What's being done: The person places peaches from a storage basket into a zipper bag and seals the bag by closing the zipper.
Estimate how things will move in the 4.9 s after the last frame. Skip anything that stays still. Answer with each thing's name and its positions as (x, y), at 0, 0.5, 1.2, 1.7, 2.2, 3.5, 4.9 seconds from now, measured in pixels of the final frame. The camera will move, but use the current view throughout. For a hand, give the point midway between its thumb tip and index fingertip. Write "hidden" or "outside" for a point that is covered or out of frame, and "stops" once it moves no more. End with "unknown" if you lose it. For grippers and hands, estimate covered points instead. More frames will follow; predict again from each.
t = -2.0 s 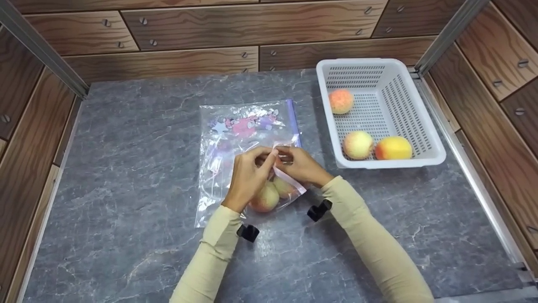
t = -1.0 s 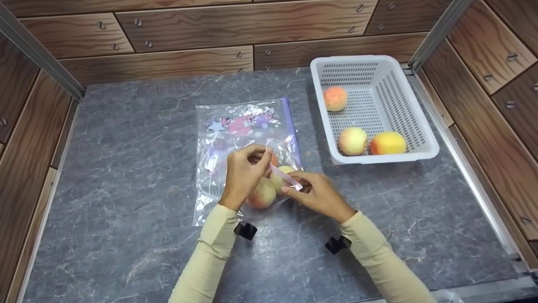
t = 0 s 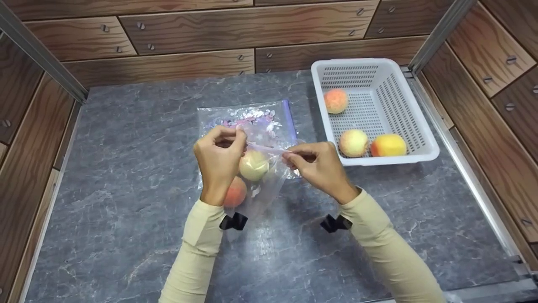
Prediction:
clear bag with pink zipper containing peaches: (255, 177) (258, 164) (263, 143) (269, 139) (270, 142) (272, 144) (266, 146)
left hand: (250, 138) (235, 139) (218, 115) (236, 122) (226, 127) (231, 132) (225, 131)
right hand: (292, 160) (290, 145) (307, 125) (319, 116) (339, 109) (230, 125) (277, 118)

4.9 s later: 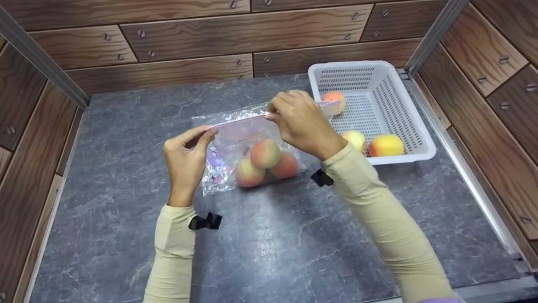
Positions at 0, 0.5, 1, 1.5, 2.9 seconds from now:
left hand: (225, 133) (222, 133) (221, 133) (221, 133) (275, 192)
right hand: (275, 120) (302, 114) (324, 111) (334, 109) (312, 125)

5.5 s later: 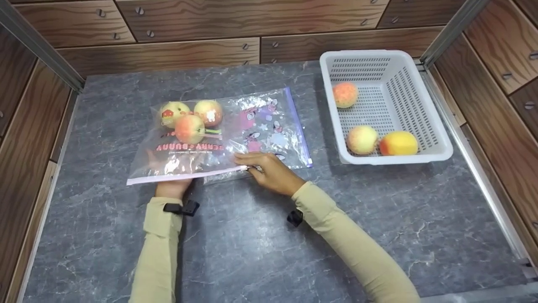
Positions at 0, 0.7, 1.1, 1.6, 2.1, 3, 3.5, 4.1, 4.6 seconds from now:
clear bag with pink zipper containing peaches: (188, 141) (193, 146) (196, 152) (197, 152) (193, 154) (193, 154) (193, 154) (189, 152) (191, 150)
clear cartoon bag with purple zipper: (252, 135) (252, 135) (252, 135) (250, 135) (252, 138) (259, 133) (270, 138) (272, 144) (273, 143)
right hand: (250, 168) (251, 179) (270, 170) (311, 145) (312, 149) (304, 144) (318, 136) (316, 141) (317, 142)

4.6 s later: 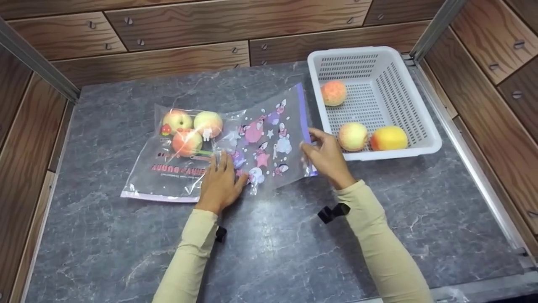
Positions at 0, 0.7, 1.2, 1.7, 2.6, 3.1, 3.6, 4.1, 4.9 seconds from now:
clear cartoon bag with purple zipper: (265, 144) (266, 140) (262, 143) (260, 146) (265, 151) (264, 156) (267, 156) (274, 154) (269, 155)
left hand: (247, 166) (285, 150) (290, 143) (284, 147) (277, 150) (240, 154) (247, 152) (273, 149) (275, 153)
right hand: (308, 141) (304, 141) (286, 151) (283, 152) (295, 149) (320, 145) (323, 147) (311, 134) (339, 86)

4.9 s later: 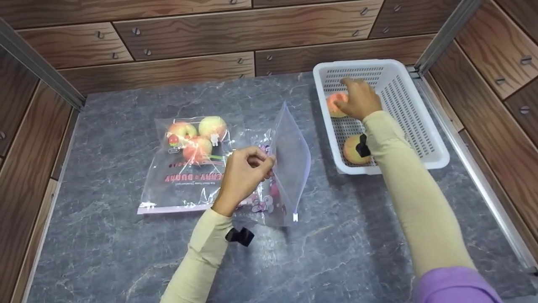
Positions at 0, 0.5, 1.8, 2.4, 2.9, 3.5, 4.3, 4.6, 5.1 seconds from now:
clear cartoon bag with purple zipper: (274, 168) (273, 168) (273, 171) (272, 172) (274, 176) (274, 177) stops
pinkish-red peach: (338, 104) (337, 105) (340, 85) (300, 119) (291, 149) (290, 162) (281, 170) stops
right hand: (344, 98) (339, 109) (345, 90) (315, 120) (301, 150) (293, 165) (291, 169) stops

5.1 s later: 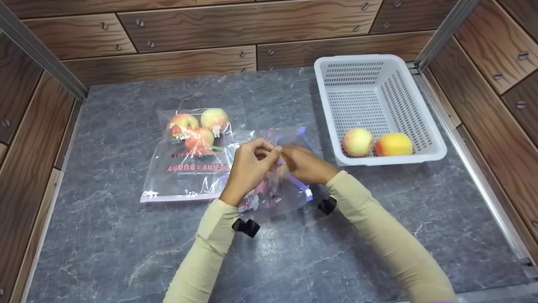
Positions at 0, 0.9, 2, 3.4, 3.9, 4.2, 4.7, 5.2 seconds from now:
yellow-orange peach: (393, 145) (393, 145) (392, 144) (330, 132) (302, 157) (300, 167) (291, 183) (286, 189)
right hand: (290, 164) (365, 115) (385, 148) (335, 130) (309, 153) (304, 164) (297, 178) (293, 183)

